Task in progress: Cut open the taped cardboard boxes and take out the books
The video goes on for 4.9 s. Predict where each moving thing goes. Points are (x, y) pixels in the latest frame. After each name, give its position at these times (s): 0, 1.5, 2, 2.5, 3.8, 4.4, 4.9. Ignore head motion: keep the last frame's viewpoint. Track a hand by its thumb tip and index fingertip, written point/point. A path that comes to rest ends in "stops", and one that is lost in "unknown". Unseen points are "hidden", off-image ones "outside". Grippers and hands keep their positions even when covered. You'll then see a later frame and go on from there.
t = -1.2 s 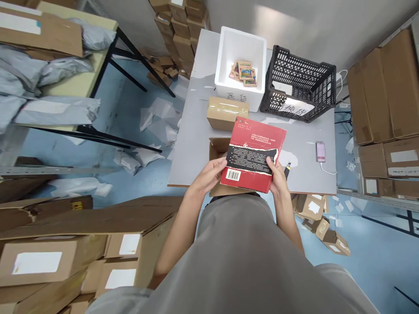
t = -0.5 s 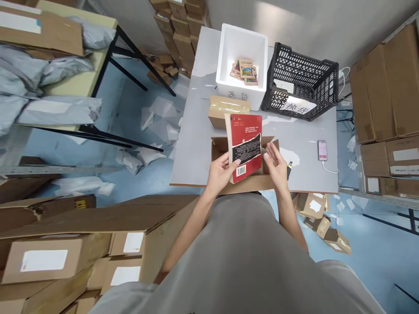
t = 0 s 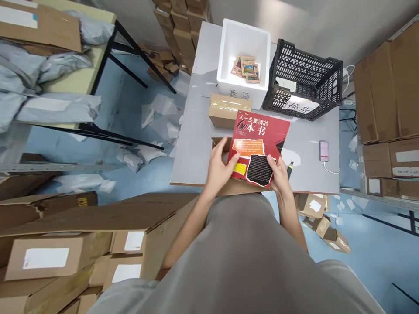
red book: (257, 149) (250, 148) (240, 155) (241, 151) (242, 165) (251, 145) (263, 159)
left hand: (242, 155)/(234, 140) (238, 141)/(235, 136) unknown
right hand: (268, 154)/(264, 150) (262, 150)/(264, 150) (226, 176)/(217, 171) (245, 168)/(244, 157) (273, 154)/(261, 153) (279, 146)/(253, 154) (261, 162)/(250, 151)

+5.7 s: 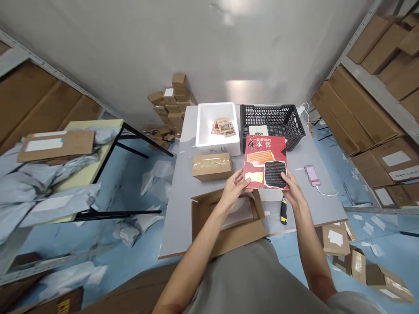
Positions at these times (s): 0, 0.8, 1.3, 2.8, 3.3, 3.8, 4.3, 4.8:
red book: (265, 162) (257, 124) (256, 137) stops
open cardboard box with packing foam: (228, 220) (228, 220) (228, 220) (279, 252) outside outside outside outside
left hand: (253, 178)/(248, 167) (253, 130)/(251, 127) (245, 134)/(247, 130) unknown
right hand: (280, 172)/(274, 165) (263, 123)/(265, 127) (268, 135)/(267, 133) (319, 242)/(315, 245) unknown

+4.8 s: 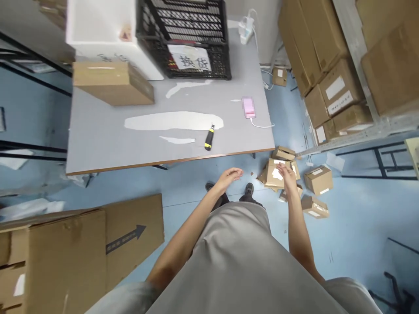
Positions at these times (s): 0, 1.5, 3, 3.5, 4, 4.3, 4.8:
large taped cardboard box: hidden outside outside hidden (25, 137) (53, 142) (53, 142)
left hand: (243, 173)/(242, 172) outside outside unknown
right hand: (282, 165)/(279, 165) outside/(13, 153) outside outside (22, 168)/(64, 161) (43, 175)/(72, 163) outside

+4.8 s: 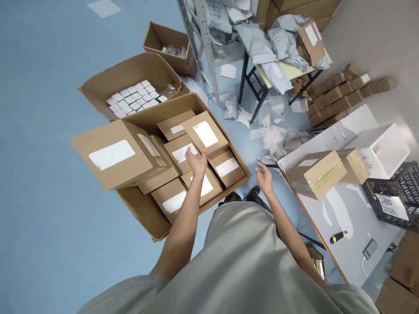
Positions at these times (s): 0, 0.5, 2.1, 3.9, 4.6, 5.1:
small taped box with white label: (206, 134) (198, 140) (335, 194) stops
medium taped box with white label: (117, 155) (117, 155) (117, 155) (165, 144) (218, 130) (214, 133)
left hand: (205, 150)/(189, 147) (202, 154)/(200, 152) (315, 201)/(319, 196) (169, 168)/(161, 160) (248, 140)/(241, 120) (238, 152)/(238, 135)
right hand: (256, 168)/(255, 164) (214, 152)/(218, 145) (334, 214)/(328, 206) (191, 147)/(196, 142) (268, 147)/(269, 142) (228, 119)/(239, 109)

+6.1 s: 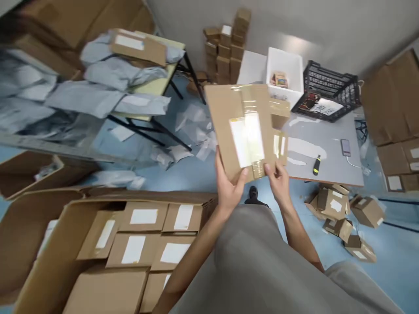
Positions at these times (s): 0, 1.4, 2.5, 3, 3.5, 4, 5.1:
medium taped box with white label: (242, 133) (300, 149) stops
narrow taped box with long label: (101, 235) (101, 235) (101, 235) (101, 235) (74, 249) (92, 195) (323, 153)
left hand: (245, 168)/(218, 148) (206, 196)/(204, 189) (121, 255)/(101, 268) (125, 236)/(109, 252) unknown
right hand: (264, 164)/(261, 154) (230, 180)/(230, 174) (179, 230)/(183, 224) (121, 231)/(123, 215) (85, 230)/(107, 208) (157, 209)/(172, 182) (319, 168)/(313, 171)

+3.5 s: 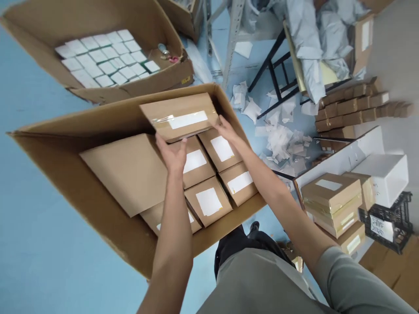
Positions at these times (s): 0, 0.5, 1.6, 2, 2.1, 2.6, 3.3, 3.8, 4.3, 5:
large taped cardboard box: (333, 195) (333, 195) (333, 195) (333, 195) (330, 190) (329, 190) (340, 197) (340, 192) (349, 195) (356, 201)
small taped box with white label: (345, 220) (345, 220) (345, 220) (345, 220) (345, 220) (343, 214) (347, 214) (347, 208) stops
medium taped box with white label: (352, 242) (352, 242) (352, 242) (352, 242) (352, 242) (347, 233) (351, 231) (349, 225) stops
narrow taped box with long label: (180, 118) (344, 173) (362, 260) (344, 246) (345, 247) (352, 249) (360, 247) (369, 244) (370, 242) (379, 248)
oblong taped cardboard box: (363, 188) (363, 188) (363, 188) (363, 188) (363, 188) (363, 188) (363, 188) (363, 188) (363, 188) (390, 196)
right hand: (204, 118)/(216, 113) (331, 215)/(319, 187) (344, 263)/(334, 257) (332, 256)/(322, 253) (336, 254)/(327, 250) (342, 247)/(333, 247) (349, 244)/(342, 245) (355, 243)/(346, 242) (354, 234)/(351, 234) (395, 214)/(383, 206)

